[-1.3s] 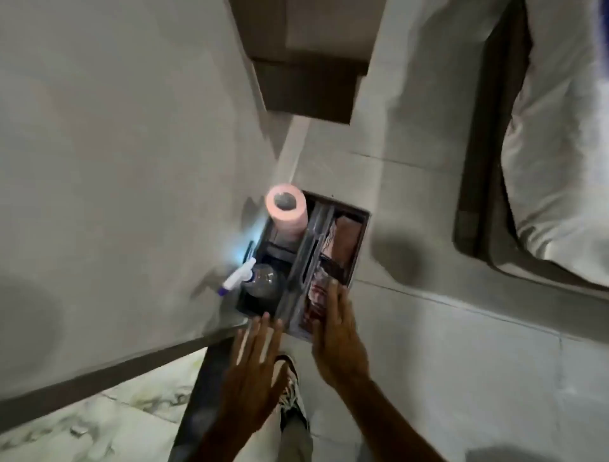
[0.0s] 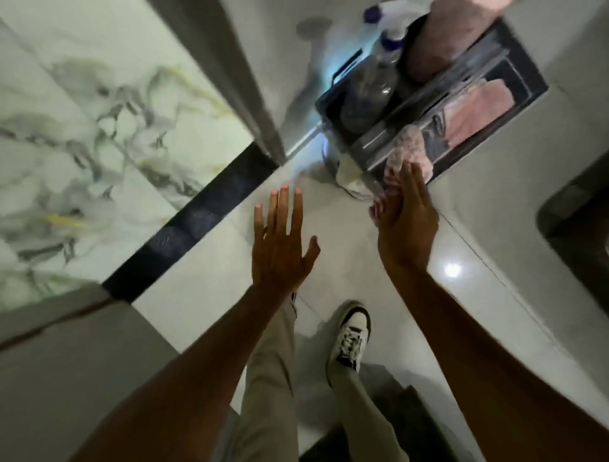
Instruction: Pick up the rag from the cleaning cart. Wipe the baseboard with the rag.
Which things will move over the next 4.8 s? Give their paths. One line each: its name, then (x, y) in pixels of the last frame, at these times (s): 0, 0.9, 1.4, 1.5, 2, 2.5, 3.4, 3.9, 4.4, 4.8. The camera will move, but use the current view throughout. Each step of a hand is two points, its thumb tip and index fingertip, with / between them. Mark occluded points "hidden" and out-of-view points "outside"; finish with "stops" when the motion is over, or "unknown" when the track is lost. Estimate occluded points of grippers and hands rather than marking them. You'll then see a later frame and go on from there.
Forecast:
pink and white patterned rag: (404, 164) (230, 186) (228, 165) (223, 182) (225, 161) (236, 158) (237, 189) (217, 208) (173, 217) (177, 199)
left hand: (317, 236)/(295, 196) (227, 253)/(213, 237) (235, 247)/(221, 231) (234, 249)/(221, 233) (232, 244)/(218, 230) (233, 245)/(219, 230) (222, 252)/(209, 239) (217, 255)/(203, 244) (208, 258)/(193, 250) (203, 272)/(187, 265)
right hand: (391, 188)/(408, 163) (234, 201)/(231, 184) (228, 181)/(226, 164) (225, 195)/(219, 179) (228, 174)/(223, 159) (233, 170)/(235, 154) (240, 204)/(236, 190) (225, 224)/(217, 212) (181, 231)/(169, 219) (179, 214)/(174, 198)

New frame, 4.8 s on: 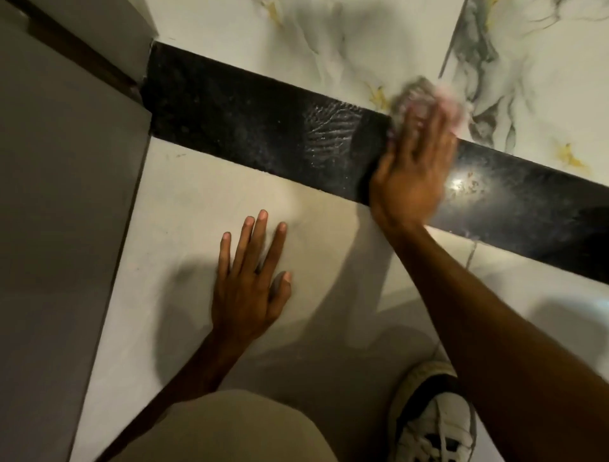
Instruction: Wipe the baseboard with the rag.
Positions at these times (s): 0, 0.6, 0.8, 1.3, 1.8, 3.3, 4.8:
pink and white patterned rag: (427, 109) (356, 101) (218, 108) (215, 56) (217, 45) outside (552, 280)
left hand: (286, 267)/(276, 223) (266, 254)/(243, 216) (255, 245)/(227, 209) (263, 245)/(231, 209) (269, 247)/(239, 210) (413, 276)/(429, 232) (475, 325)/(457, 246)
right hand: (393, 138)/(423, 100) (330, 132)/(348, 89) (227, 159)/(210, 115) (206, 99)/(201, 44) (206, 84)/(206, 33) outside (509, 337)/(539, 277)

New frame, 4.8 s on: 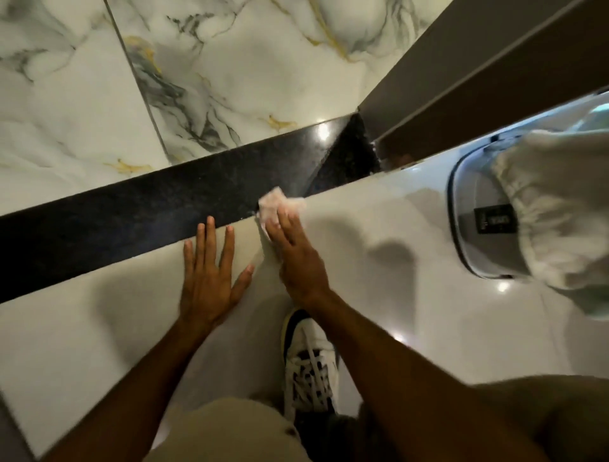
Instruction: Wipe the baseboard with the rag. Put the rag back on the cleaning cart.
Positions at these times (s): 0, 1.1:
pink and white patterned rag: (279, 210) outside
left hand: (253, 265)/(227, 226) outside
right hand: (284, 253)/(271, 213) outside

